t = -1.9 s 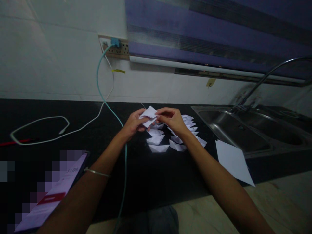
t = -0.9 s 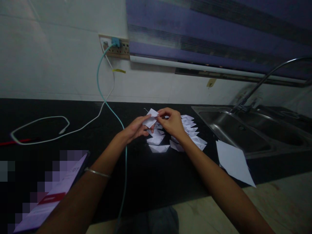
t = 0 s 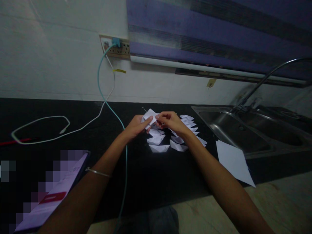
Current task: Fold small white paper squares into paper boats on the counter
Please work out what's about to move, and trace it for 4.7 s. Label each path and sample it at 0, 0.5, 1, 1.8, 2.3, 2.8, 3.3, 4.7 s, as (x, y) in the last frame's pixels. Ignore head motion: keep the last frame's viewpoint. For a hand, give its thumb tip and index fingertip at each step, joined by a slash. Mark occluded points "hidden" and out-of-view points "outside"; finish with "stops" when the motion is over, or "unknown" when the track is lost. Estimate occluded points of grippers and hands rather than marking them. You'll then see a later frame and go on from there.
white folded origami paper: (150, 117) (150, 117) (151, 117) (151, 123) (152, 123) (152, 122) stops
left hand: (155, 117)/(153, 127) (154, 116)/(152, 126) (155, 116)/(155, 125) (157, 123)/(157, 127) (158, 123)/(156, 128) (158, 121)/(157, 128) (155, 117)/(157, 128) (158, 119)/(156, 129)

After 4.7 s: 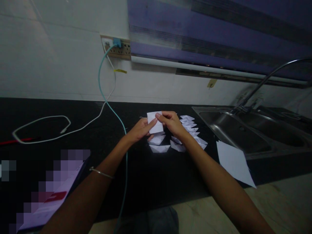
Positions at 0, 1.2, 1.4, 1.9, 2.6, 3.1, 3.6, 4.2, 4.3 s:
white folded origami paper: (155, 122) (155, 116) (154, 114) (151, 109) (149, 109) stops
left hand: (158, 120)/(157, 130) (155, 116)/(155, 116) (155, 117)/(154, 115) (154, 116)/(151, 114) (153, 115)/(141, 102) (153, 112)/(152, 118) (154, 113)/(150, 121) stops
right hand: (156, 115)/(157, 122) (157, 115)/(154, 113) (157, 115)/(155, 116) (156, 115)/(157, 116) (154, 116)/(157, 117) (154, 117)/(157, 118) (153, 118)/(156, 119) (153, 118)/(158, 115) (153, 118)/(158, 115)

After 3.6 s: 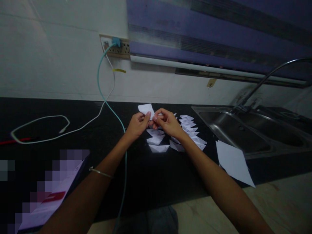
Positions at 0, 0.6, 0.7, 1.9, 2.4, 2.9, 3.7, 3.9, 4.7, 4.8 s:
white folded origami paper: (147, 110) (147, 111) (147, 110) (150, 116) (149, 112) (149, 109) (149, 114) stops
left hand: (153, 113)/(149, 121) (154, 114)/(149, 122) (154, 113)/(150, 122) (149, 112)/(148, 125) (155, 116)/(149, 123) (157, 117)/(151, 112) (153, 122)/(150, 126) stops
right hand: (152, 118)/(155, 118) (153, 118)/(157, 115) (153, 118)/(157, 114) (148, 125)/(156, 124) (150, 122)/(152, 123) (156, 115)/(156, 118) (156, 119)/(151, 107) (157, 118)/(152, 106) (156, 117)/(154, 111) (156, 116)/(158, 113)

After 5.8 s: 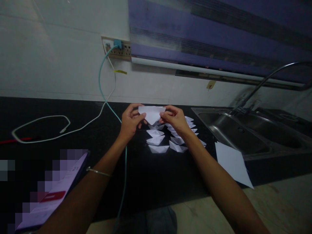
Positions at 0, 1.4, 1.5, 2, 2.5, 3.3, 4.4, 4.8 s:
left hand: (147, 114)/(143, 107) (145, 117)/(147, 113) (144, 115)/(145, 112) (143, 114)/(145, 111) (140, 110)/(143, 111) (142, 115)/(145, 113) (152, 119)/(145, 110) (146, 114)/(144, 115)
right hand: (160, 114)/(162, 111) (159, 116)/(159, 113) (161, 114)/(160, 113) (162, 111)/(162, 109) (161, 112)/(161, 111) (161, 113)/(160, 110) (154, 118)/(156, 116) (157, 116)/(157, 114)

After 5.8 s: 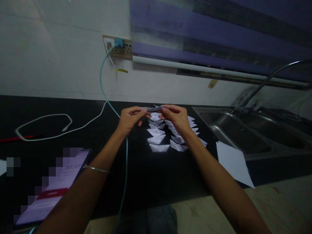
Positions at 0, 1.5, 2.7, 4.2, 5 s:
white folded origami paper: (155, 109) (151, 110) (150, 113) stops
left hand: (148, 110)/(149, 111) (148, 110)/(139, 111) (152, 117)/(149, 108) (146, 110)/(142, 120) (149, 114)/(145, 120)
right hand: (163, 108)/(161, 107) (158, 112)/(162, 113) (155, 116)/(156, 117) stops

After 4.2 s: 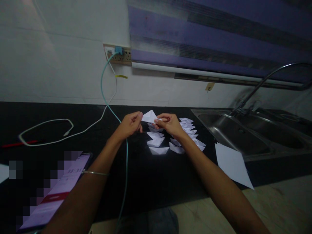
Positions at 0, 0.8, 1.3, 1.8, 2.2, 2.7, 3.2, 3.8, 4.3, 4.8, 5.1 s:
white folded origami paper: (151, 118) (149, 119) (150, 122) (149, 123) (149, 123) (149, 123) (152, 119) (151, 116) (151, 121) (150, 126) (150, 125)
left hand: (145, 114)/(141, 124) (148, 118)/(145, 124) (148, 122)/(144, 126) (132, 126)/(126, 126) (127, 133)/(120, 132) (128, 133)/(121, 132) unknown

